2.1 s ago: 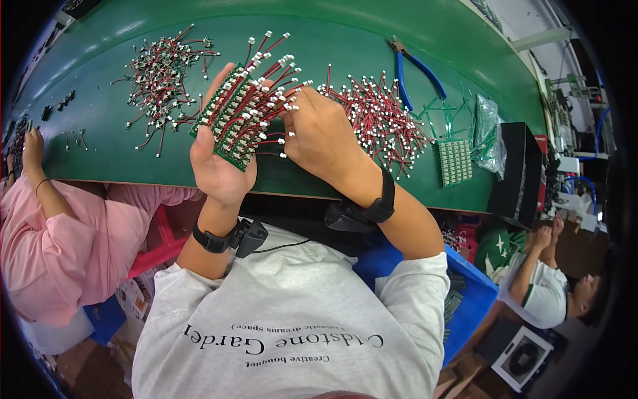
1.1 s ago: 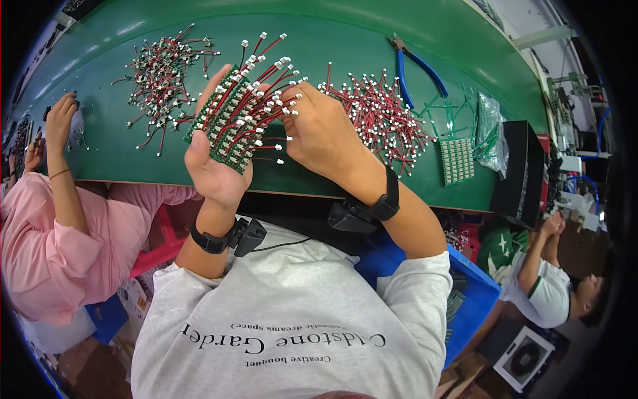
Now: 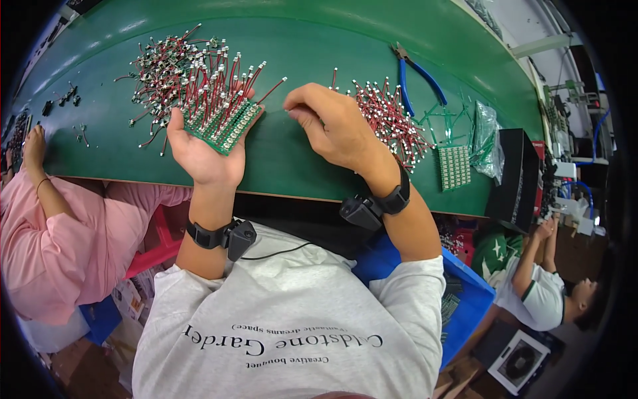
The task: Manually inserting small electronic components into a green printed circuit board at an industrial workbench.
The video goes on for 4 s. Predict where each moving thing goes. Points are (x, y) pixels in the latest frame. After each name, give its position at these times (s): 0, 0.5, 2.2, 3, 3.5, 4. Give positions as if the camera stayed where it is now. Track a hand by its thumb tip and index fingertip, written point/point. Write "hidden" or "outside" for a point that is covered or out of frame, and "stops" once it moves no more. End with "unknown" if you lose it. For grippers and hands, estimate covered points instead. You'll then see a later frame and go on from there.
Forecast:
green circuit board panel with red wires: (220, 117) (233, 120) (245, 121) (224, 123) (227, 118) (248, 112)
red wire with white connectors: (289, 111) (276, 115) hidden hidden hidden hidden
red wire with white connectors: hidden hidden hidden (320, 77) (291, 111) (282, 118)
left hand: (175, 110)/(213, 75) (189, 113)/(228, 76) (212, 127)/(232, 75) (182, 116)/(213, 79) (184, 111)/(220, 73) (211, 118)/(233, 67)
right hand: (295, 115)/(286, 103) (284, 119)/(281, 111) (292, 114)/(290, 103) (324, 77)/(319, 65) (300, 113)/(297, 107) (289, 125)/(290, 112)

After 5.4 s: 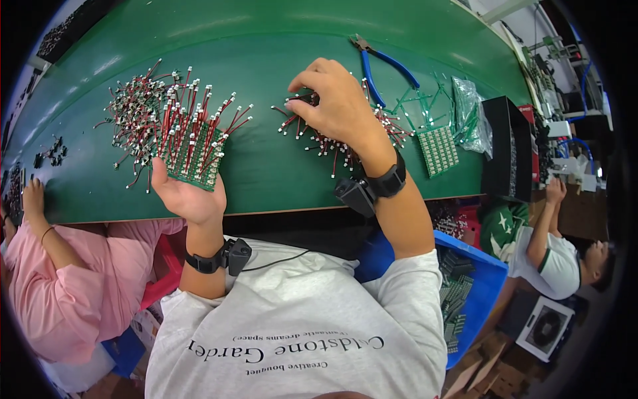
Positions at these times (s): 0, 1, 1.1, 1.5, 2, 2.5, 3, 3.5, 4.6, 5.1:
green circuit board panel with red wires: (192, 153) (195, 149) (196, 147) (206, 144) (218, 142) (219, 144) (191, 149) (194, 149) (213, 141) (190, 154)
red wire with white connectors: (293, 99) (268, 109) (256, 127) (246, 144) hidden hidden hidden hidden hidden hidden
red wire with white connectors: hidden hidden hidden hidden hidden hidden (291, 101) (268, 111) hidden hidden
left hand: (153, 163)/(170, 119) (157, 154)/(179, 109) (158, 153)/(177, 110) (170, 158)/(183, 105) (201, 157)/(206, 99) (196, 159)/(207, 101) (153, 157)/(173, 113) (155, 155)/(180, 112) (181, 153)/(201, 100) (155, 159)/(172, 116)
right hand: (294, 98)/(296, 92) (271, 111)/(267, 105) (261, 129)/(260, 121) (250, 148)/(248, 135) (255, 158)/(256, 145) (263, 155)/(251, 139) (294, 95)/(294, 89) (276, 108)/(275, 103) (256, 151)/(247, 137) (297, 88)/(298, 82)

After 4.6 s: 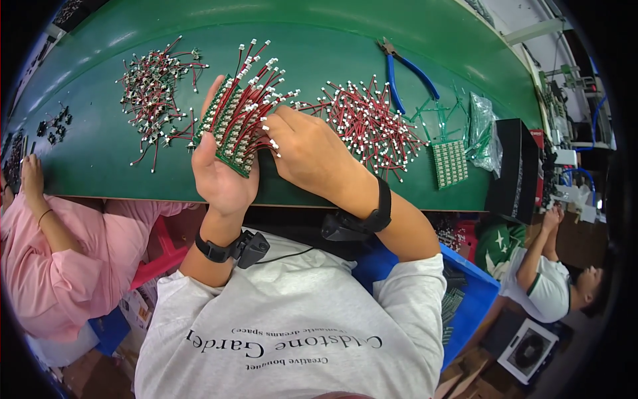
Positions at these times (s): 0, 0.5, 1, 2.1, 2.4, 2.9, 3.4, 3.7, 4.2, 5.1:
green circuit board panel with red wires: (231, 126) (204, 137) (207, 136) (233, 122) (232, 120) (203, 133) (198, 135) (200, 133) (203, 132) (207, 131)
red wire with white connectors: hidden (325, 89) (317, 76) hidden hidden hidden hidden hidden hidden hidden
red wire with white connectors: hidden hidden hidden hidden hidden hidden (297, 104) (301, 85) (296, 88) (270, 131)
left hand: (197, 134)/(223, 82) (166, 138)/(189, 95) (169, 136)/(194, 97) (201, 128)/(217, 80) (209, 132)/(228, 78) (165, 135)/(186, 91) (162, 138)/(181, 98) (160, 138)/(182, 97) (167, 133)/(187, 96) (172, 131)/(196, 95)
right hand: (273, 142)/(266, 127) (322, 83)/(325, 78) (321, 79)/(324, 75) (268, 145)/(263, 129) (272, 143)/(266, 129) (301, 97)/(299, 84) (298, 96)/(298, 88) (301, 85)/(297, 77) (298, 87)/(292, 84) (276, 132)/(265, 131)

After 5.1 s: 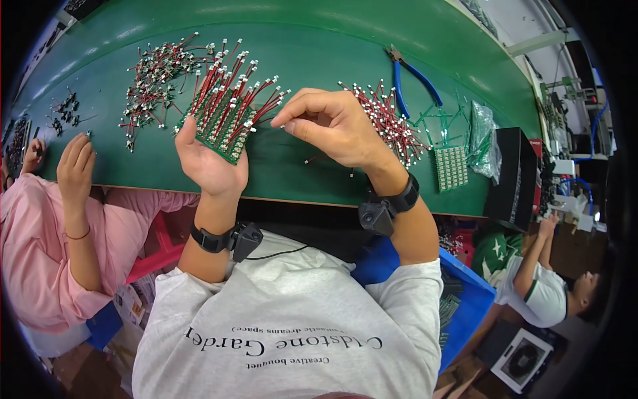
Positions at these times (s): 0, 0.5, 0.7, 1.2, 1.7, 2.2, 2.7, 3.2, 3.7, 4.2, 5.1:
green circuit board panel with red wires: (219, 123) (241, 118) (246, 118) (250, 120) (253, 120) (253, 122) (251, 119) (248, 120) (254, 121) stops
red wire with white connectors: (282, 126) (271, 136) (274, 137) hidden hidden hidden hidden hidden hidden hidden hidden
left hand: (185, 120)/(211, 87) (210, 115)/(235, 79) (217, 113)/(241, 77) (232, 112)/(243, 74) (238, 114)/(248, 76) (236, 115)/(248, 77) (232, 113)/(246, 77) (222, 112)/(245, 78) unknown
right hand: (288, 127)/(277, 126) (274, 140)/(277, 118) (274, 141)/(280, 113) (278, 142)/(277, 112) (284, 140)/(281, 110) (283, 141)/(280, 112) (282, 142)/(277, 114) (280, 141)/(279, 108) (281, 141)/(281, 108) (285, 146)/(278, 119) (283, 143)/(272, 117)

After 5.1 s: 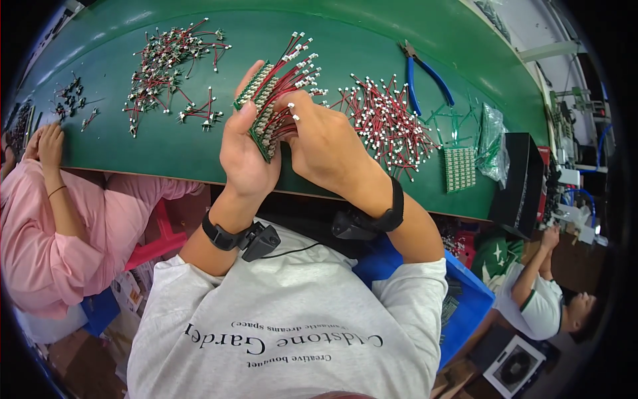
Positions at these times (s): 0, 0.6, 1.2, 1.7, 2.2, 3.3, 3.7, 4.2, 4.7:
green circuit board panel with red wires: (265, 110) (220, 112) (223, 109) (242, 103) (252, 105) (208, 110) (217, 109) (244, 102) (245, 102)
red wire with white connectors: hidden hidden hidden hidden hidden (336, 132) (308, 115) (277, 132) hidden
left hand: (244, 103)/(263, 66) (181, 104)/(212, 64) (182, 103)/(212, 68) (212, 108)/(227, 61) (240, 110)/(238, 59) (175, 114)/(199, 75) (180, 108)/(203, 66) (219, 99)/(232, 59) unknown
right hand: (291, 133)/(281, 106) (330, 93)/(328, 79) (299, 115)/(294, 103) (280, 134)/(277, 121) (281, 140)/(278, 128) (339, 138)/(340, 130) (314, 120)/(316, 114) (287, 132)/(283, 121) (284, 140)/(282, 129)

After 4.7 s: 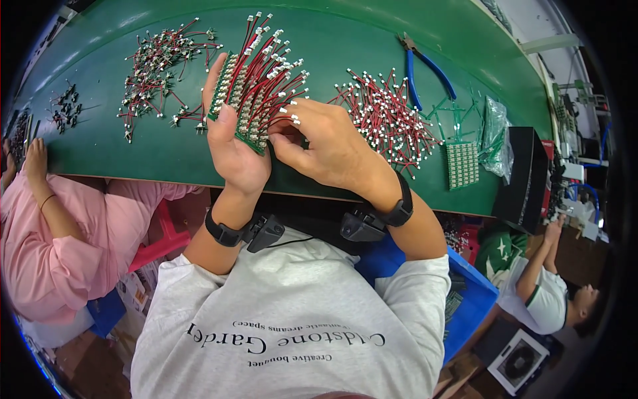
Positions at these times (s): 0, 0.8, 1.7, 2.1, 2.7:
green circuit board panel with red wires: (237, 103) (240, 103) (223, 105) (230, 103) (242, 101)
right hand: (279, 140)/(277, 129) (290, 120)/(282, 103) (295, 125)/(280, 118) (276, 140)/(276, 127) (277, 139)/(265, 121)

